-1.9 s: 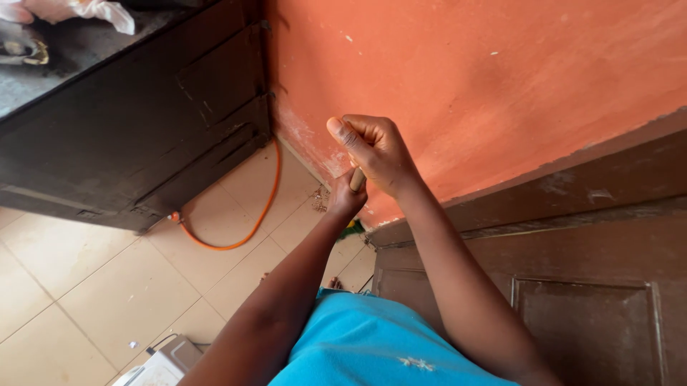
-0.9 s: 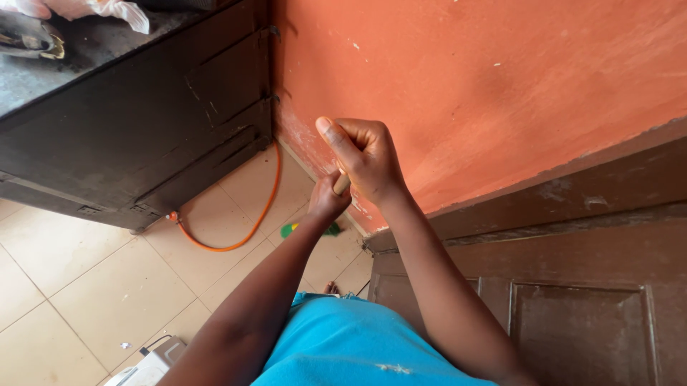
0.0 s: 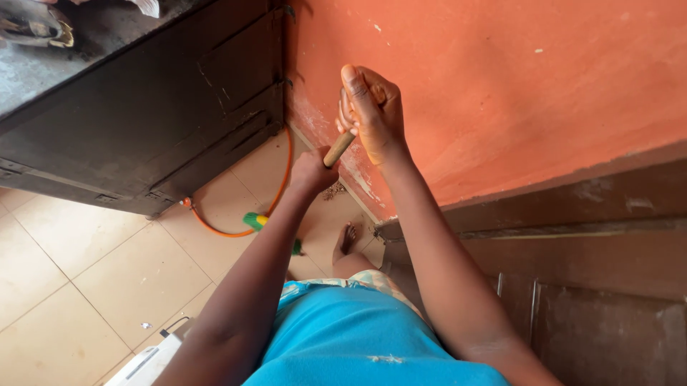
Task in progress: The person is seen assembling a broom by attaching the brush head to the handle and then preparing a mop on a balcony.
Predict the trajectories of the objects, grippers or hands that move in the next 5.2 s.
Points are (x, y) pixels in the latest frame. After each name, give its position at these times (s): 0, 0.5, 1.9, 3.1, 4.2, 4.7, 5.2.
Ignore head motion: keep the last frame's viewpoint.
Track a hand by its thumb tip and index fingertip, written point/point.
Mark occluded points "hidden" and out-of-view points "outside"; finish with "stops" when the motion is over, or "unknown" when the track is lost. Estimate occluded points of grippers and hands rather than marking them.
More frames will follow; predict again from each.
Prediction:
wooden-handled broom with green and yellow head: (335, 152) (350, 150) (408, 131) (420, 126) (383, 126) (377, 138) (380, 138)
left hand: (338, 162)/(333, 159) (349, 160)/(353, 159) (400, 142)/(399, 140) (403, 147)/(405, 145) (383, 135)/(376, 143) (381, 148)/(374, 149) (386, 145)/(376, 143)
right hand: (349, 70)/(357, 107) (347, 66)/(369, 102) (443, 42)/(430, 73) (464, 29)/(449, 66) (385, 43)/(394, 87) (370, 76)/(389, 110) (358, 78)/(380, 110)

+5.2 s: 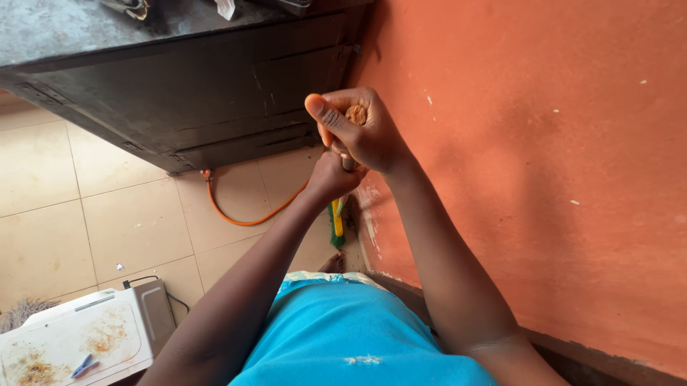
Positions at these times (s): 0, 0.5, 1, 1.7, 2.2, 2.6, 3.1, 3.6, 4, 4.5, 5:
wooden-handled broom with green and yellow head: (348, 164) (348, 149) (320, 115) (309, 98) (324, 75) (334, 70) (335, 56) (325, 105) (320, 72) (314, 66) (308, 61)
left hand: (366, 169)/(358, 162) (367, 152)/(356, 147) (335, 113)/(333, 115) (330, 85)/(322, 87) (325, 83)/(311, 47) (337, 69)/(332, 22) (351, 46)/(340, 26) (341, 37)/(326, 12) (330, 40)/(317, 20) (314, 51)/(301, 35) (306, 20)/(294, 4)
right hand: (311, 103)/(336, 142) (300, 80)/(327, 122) (276, 18)/(282, 29) outside/(279, 28) outside outside outside outside outside outside outside

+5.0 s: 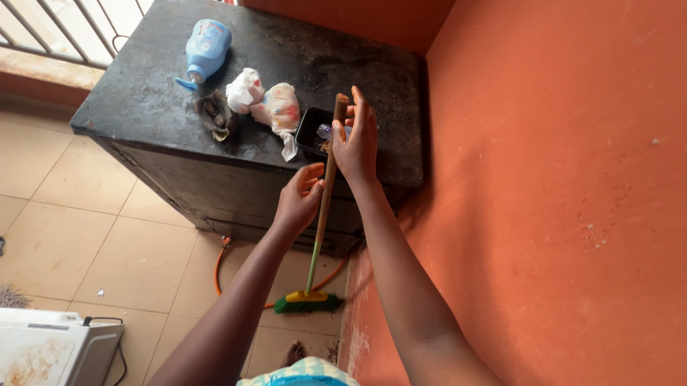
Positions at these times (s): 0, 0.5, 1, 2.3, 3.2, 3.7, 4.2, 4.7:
wooden-handled broom with green and yellow head: (326, 198) (312, 178) (312, 178) (312, 178) (312, 178) hidden hidden hidden
left hand: (323, 181)/(321, 165) (314, 162)/(309, 146) (291, 151)/(286, 134) outside outside outside outside outside
right hand: (336, 122)/(356, 86) (328, 123)/(359, 84) (309, 119)/(345, 84) outside outside outside outside outside

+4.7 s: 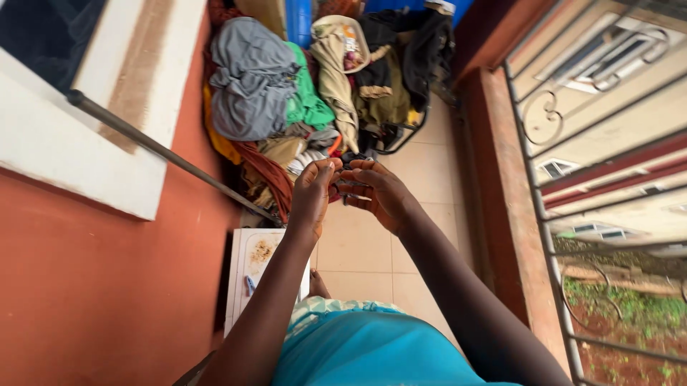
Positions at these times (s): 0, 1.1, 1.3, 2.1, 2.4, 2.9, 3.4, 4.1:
string mop with grey handle: (182, 163) (182, 163) (182, 163) (161, 161) (201, 149) (255, 125) (312, 143) (360, 127)
left hand: (328, 164)/(338, 161) (183, 164)/(185, 164) (165, 161)/(167, 164) (159, 152)/(154, 150) (204, 145)/(200, 143) (255, 126)/(253, 122) (335, 105)/(326, 92) (382, 119)/(374, 126)
right hand: (358, 171)/(351, 164) (215, 131)/(215, 129) (179, 140)/(178, 127) (114, 138)/(110, 125) (149, 131)/(149, 120) (208, 80)/(208, 83) (287, 39)/(303, 74) outside/(366, 34)

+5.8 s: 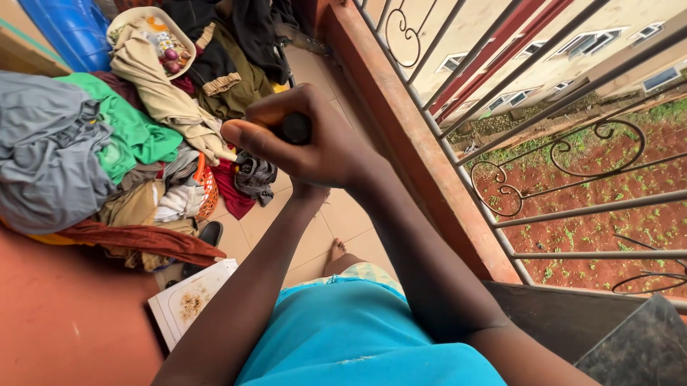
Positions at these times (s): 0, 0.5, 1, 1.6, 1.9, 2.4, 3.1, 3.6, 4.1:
string mop with grey handle: (297, 131) (334, 123) (342, 121) (349, 126) (351, 126) (349, 120) (344, 132) (330, 131) (319, 132)
left hand: (297, 134)/(307, 125) (341, 111)/(350, 110) (339, 122)/(344, 124) (357, 149)/(354, 140) (351, 146)/(353, 149) (359, 153)/(358, 147) (355, 158)/(352, 160) (353, 145)/(353, 153) (355, 154)/(352, 158)
right hand: (237, 137)/(254, 130) (301, 114)/(345, 118) (334, 105)/(343, 110) (355, 131)/(358, 131) (347, 135)/(350, 129) (351, 142)/(354, 146) (352, 159)/(360, 159) (343, 150)/(352, 144) (328, 157)/(330, 159)

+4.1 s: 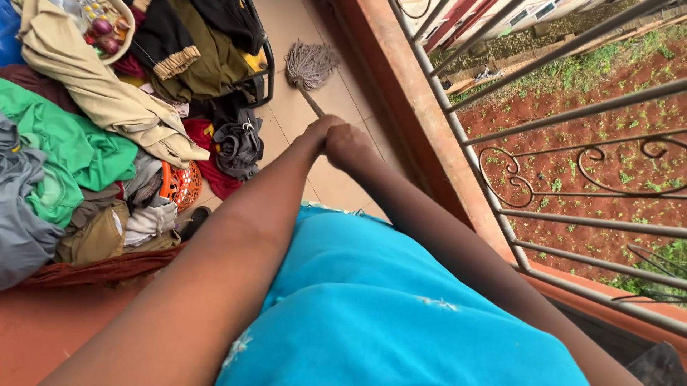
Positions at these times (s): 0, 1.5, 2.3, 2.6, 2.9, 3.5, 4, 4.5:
string mop with grey handle: (318, 110) (324, 136) (322, 124) (311, 121) (310, 119) (310, 89) (320, 82) (333, 69)
left hand: (366, 141)/(362, 144) (350, 166)/(347, 167) (348, 154)/(348, 156) (338, 152)/(341, 152) (338, 160)/(333, 160) (328, 124)/(332, 124) (348, 126)/(347, 125) (356, 110)/(358, 112)
right hand: (330, 143)/(333, 145) (348, 182)/(349, 172) (348, 171)/(348, 164) (339, 169)/(338, 157) (335, 161)/(340, 157) (320, 125)/(328, 125) (354, 123)/(351, 108) (366, 111)/(359, 99)

